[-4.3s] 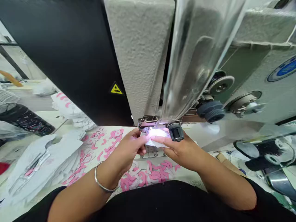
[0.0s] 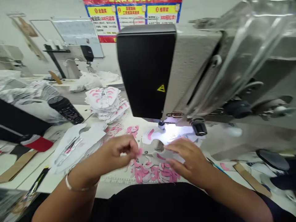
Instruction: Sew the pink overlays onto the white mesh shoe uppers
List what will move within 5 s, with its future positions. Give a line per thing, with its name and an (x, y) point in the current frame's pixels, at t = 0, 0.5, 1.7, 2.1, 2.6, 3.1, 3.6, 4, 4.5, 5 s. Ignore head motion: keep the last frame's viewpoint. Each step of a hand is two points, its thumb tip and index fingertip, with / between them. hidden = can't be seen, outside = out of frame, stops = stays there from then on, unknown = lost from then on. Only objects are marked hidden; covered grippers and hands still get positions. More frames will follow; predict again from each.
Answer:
pink curved overlay: (140, 152) (164, 146) (166, 137) stops
left hand: (135, 150)/(136, 152) (163, 146)/(159, 148) (166, 132)/(159, 135) (166, 133)/(160, 132) (165, 135)/(161, 131) (165, 134)/(162, 131) stops
right hand: (168, 158)/(165, 150) (172, 153)/(171, 154) (175, 142)/(168, 140) (176, 142)/(169, 141) (176, 141)/(168, 140) (175, 141)/(168, 140) (176, 141)/(169, 139) (177, 142)/(170, 139) stops

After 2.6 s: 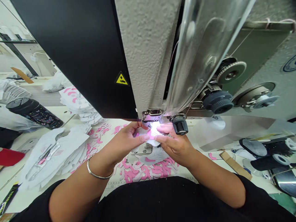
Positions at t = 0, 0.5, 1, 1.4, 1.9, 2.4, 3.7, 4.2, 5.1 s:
pink curved overlay: (151, 137) (151, 136) (151, 137) (152, 137) (152, 138) (152, 138) (152, 131) stops
left hand: (149, 135)/(147, 129) (150, 133)/(147, 130) (150, 132)/(147, 132) (151, 132)/(147, 131) (151, 132)/(147, 132) (151, 132)/(148, 132) (153, 132)/(151, 133) (153, 131)/(151, 130) (153, 129)/(152, 128)
right hand: (162, 140)/(153, 139) (161, 140)/(153, 140) (162, 139)/(153, 139) (163, 140)/(155, 139) (164, 141)/(156, 139) (164, 141)/(156, 139) (165, 135)/(158, 134) stops

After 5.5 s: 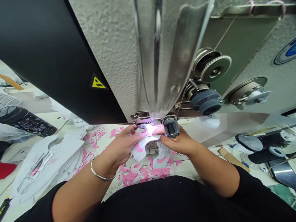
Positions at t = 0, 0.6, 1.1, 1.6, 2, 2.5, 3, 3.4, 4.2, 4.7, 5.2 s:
white mesh shoe upper: (149, 140) (149, 140) (148, 140) (149, 140) (149, 139) (149, 139) (149, 139) (148, 139) (148, 139) (148, 142) (148, 150)
left hand: (148, 135)/(146, 130) (150, 134)/(148, 131) (148, 134)/(147, 131) (149, 135)/(146, 131) (150, 134)/(148, 132) (149, 133)/(147, 132) (149, 133)/(148, 134) (147, 134)/(148, 133) (138, 135)/(136, 135) (135, 133)/(131, 138) (145, 135)/(143, 140)
right hand: (158, 136)/(152, 136) (159, 137)/(155, 130) (158, 137)/(152, 136) (158, 136)/(152, 136) (159, 136)/(152, 135) (160, 136)/(151, 135) (160, 136)/(152, 135) (160, 137)/(152, 136) (158, 137)/(153, 135) (160, 138)/(150, 134) (154, 143)/(147, 133)

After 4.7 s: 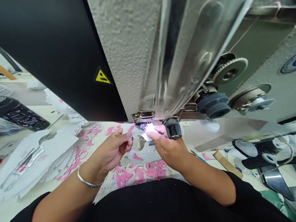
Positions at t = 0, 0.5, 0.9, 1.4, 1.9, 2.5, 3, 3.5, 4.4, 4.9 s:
white mesh shoe upper: (146, 143) (145, 151) (147, 156) (147, 155) (148, 155) (146, 155) (145, 153) (143, 152) (148, 137) (154, 133)
left hand: (133, 133)/(128, 137) (144, 136)/(140, 140) (145, 134)/(144, 135) (145, 133)/(145, 132) (145, 134)/(146, 133) (143, 133)/(142, 134) (143, 129)/(140, 133) (134, 148)/(126, 151) (109, 141)/(107, 144) (113, 139)/(113, 139)
right hand: (158, 139)/(148, 134) (152, 144)/(146, 133) (155, 142)/(149, 135) (152, 145)/(147, 135) (153, 144)/(147, 135) (152, 143)/(150, 135) (151, 140)/(149, 134) (153, 138)/(151, 131) (166, 140)/(164, 131) (178, 123)/(174, 122)

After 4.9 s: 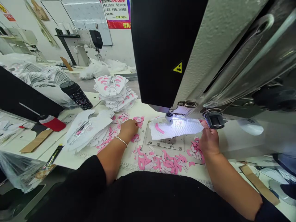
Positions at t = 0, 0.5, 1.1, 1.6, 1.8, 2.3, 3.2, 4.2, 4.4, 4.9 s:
white mesh shoe upper: (176, 127) (176, 127) (180, 126) (172, 130) (171, 130) (170, 132) (171, 132) (169, 136) (170, 136) (171, 134)
pink curved overlay: hidden hidden (164, 143) (166, 127) (169, 126) (170, 129) (172, 129) (172, 131) (172, 131) (174, 128)
left hand: (137, 126)/(137, 126) (138, 128)/(139, 126) (161, 143)/(159, 145) (166, 126)/(161, 125) (171, 123)/(165, 122) (171, 125)/(165, 127) (172, 125)/(166, 127) (175, 127)/(169, 130) (175, 128)/(168, 130) (175, 125)/(173, 124)
right hand: (204, 121)/(199, 121) (203, 121)/(200, 121) (170, 155)/(168, 147) (179, 136)/(177, 128) (179, 134)/(176, 128) (178, 136)/(176, 133) (179, 136)/(173, 132) (183, 136)/(175, 133) (183, 137)/(175, 134) (185, 131)/(176, 130)

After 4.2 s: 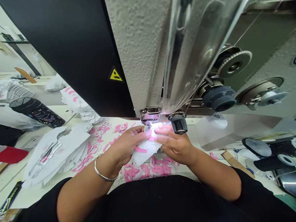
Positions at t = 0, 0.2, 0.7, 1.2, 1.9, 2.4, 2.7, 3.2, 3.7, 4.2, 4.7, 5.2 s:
white mesh shoe upper: (147, 146) (148, 145) (149, 143) (150, 142) (151, 142) (151, 143) (151, 142) (151, 140) (149, 136) (154, 130) stops
pink curved overlay: (151, 139) (151, 138) (153, 134) (153, 133) (153, 133) (153, 132) (153, 131) (153, 129) (153, 127) hidden hidden hidden
left hand: (153, 134)/(148, 138) (153, 134)/(147, 138) (154, 131)/(152, 130) (153, 131)/(154, 128) (153, 130)/(152, 128) (152, 133)/(150, 132) (152, 132)/(150, 132) (152, 130)/(151, 130) (147, 129)/(142, 132) (141, 127)/(138, 129) (145, 128)/(143, 130) (145, 122)/(145, 126)
right hand: (164, 141)/(154, 140) (163, 142)/(154, 141) (165, 135)/(155, 137) (164, 135)/(154, 135) (165, 135)/(154, 135) (164, 134)/(156, 136) (165, 134)/(153, 134) (165, 133)/(156, 133) (164, 134)/(156, 135) (160, 142)/(155, 139) (158, 143)/(152, 136) (155, 141)/(151, 140)

